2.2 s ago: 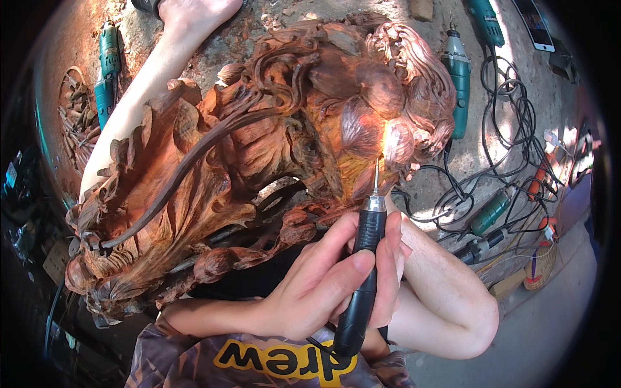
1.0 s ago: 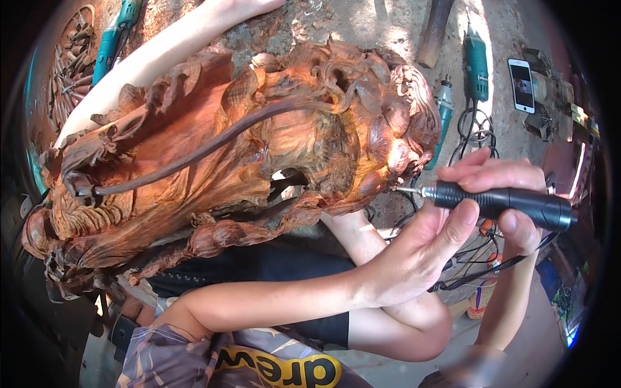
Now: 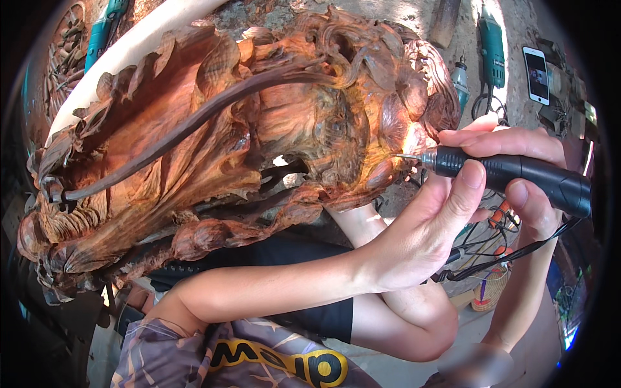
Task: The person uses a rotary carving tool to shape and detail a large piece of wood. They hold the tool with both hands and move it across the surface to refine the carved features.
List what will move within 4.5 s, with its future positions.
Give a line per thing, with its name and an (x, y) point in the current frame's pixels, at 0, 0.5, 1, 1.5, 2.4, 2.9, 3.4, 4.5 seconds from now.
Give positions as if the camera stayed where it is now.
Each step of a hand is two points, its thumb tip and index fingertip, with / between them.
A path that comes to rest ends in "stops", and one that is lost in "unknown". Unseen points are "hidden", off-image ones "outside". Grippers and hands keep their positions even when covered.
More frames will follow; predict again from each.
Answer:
left hand: (469, 153)/(489, 135) (468, 161)/(476, 123) (471, 166)/(479, 125) (471, 166)/(481, 128) (472, 162)/(481, 116) (473, 164)/(478, 117) (483, 169)/(487, 126) (481, 160)/(493, 146)
right hand: (522, 200)/(467, 143) (524, 210)/(471, 139) (518, 205)/(469, 144) (517, 205)/(471, 145) (528, 202)/(470, 139) (523, 204)/(475, 140) (529, 198)/(482, 136) (529, 199)/(480, 139)

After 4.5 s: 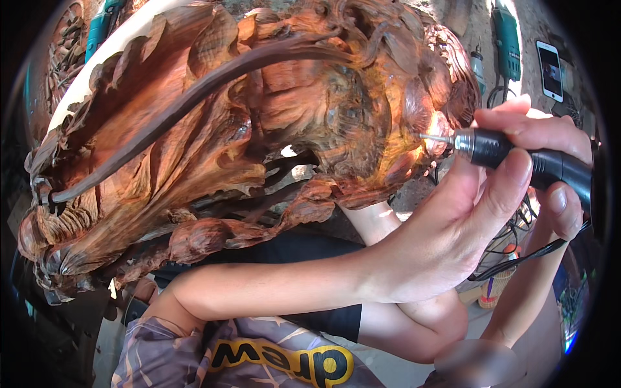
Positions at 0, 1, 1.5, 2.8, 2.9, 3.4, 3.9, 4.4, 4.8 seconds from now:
black rotary carving tool: (529, 163) (391, 310) (359, 274) (366, 264) (370, 261) (367, 291) (439, 353) (427, 351) (441, 336)
left hand: (510, 155)/(519, 140) (415, 286)/(433, 264) (371, 228)/(397, 214) (372, 221)/(389, 205) (372, 221)/(392, 201) (381, 259)/(385, 241) (332, 310)/(353, 288) (432, 347)/(448, 281) unknown
right hand: (558, 203)/(507, 131) (344, 327)/(419, 289) (322, 265)/(369, 226) (356, 255)/(394, 221) (358, 250)/(395, 218) (337, 302)/(392, 259) (436, 379)/(454, 324) (418, 373)/(465, 318) (439, 348)/(466, 284)

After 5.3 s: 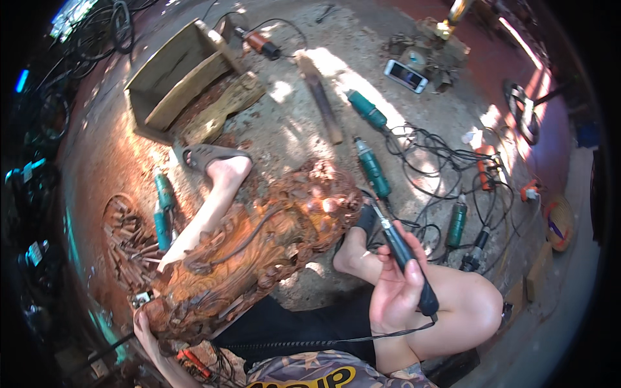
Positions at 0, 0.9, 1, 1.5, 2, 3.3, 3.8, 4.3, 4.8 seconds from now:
black rotary carving tool: (409, 267) (375, 204) (375, 204) (344, 148) (89, 205) (109, 119) (109, 186) (131, 246) (312, 252)
carved wooden statue: (252, 252) (237, 238) (235, 235) (229, 211) (240, 204) (251, 153) (223, 208) (250, 227) (239, 210)
rough pale wooden plank: (225, 108) (225, 108) (225, 108) (225, 108) hidden (206, 176) (222, 173) stops
left hand: (137, 313)/(143, 307) (117, 257)/(120, 244) (117, 252)/(119, 240) (110, 205)/(112, 194) (64, 176)/(72, 171) (228, 202)/(198, 180) (119, 204)/(129, 194) (132, 226)/(137, 220) (134, 225)/(141, 219)
right hand: (414, 263)/(406, 232) (366, 185)/(368, 181) (367, 187)/(368, 183) (306, 125)/(318, 96) (87, 227)/(76, 189) (107, 143)/(108, 121) (115, 198)/(111, 185) (121, 233)/(125, 230) (272, 220)/(283, 218)

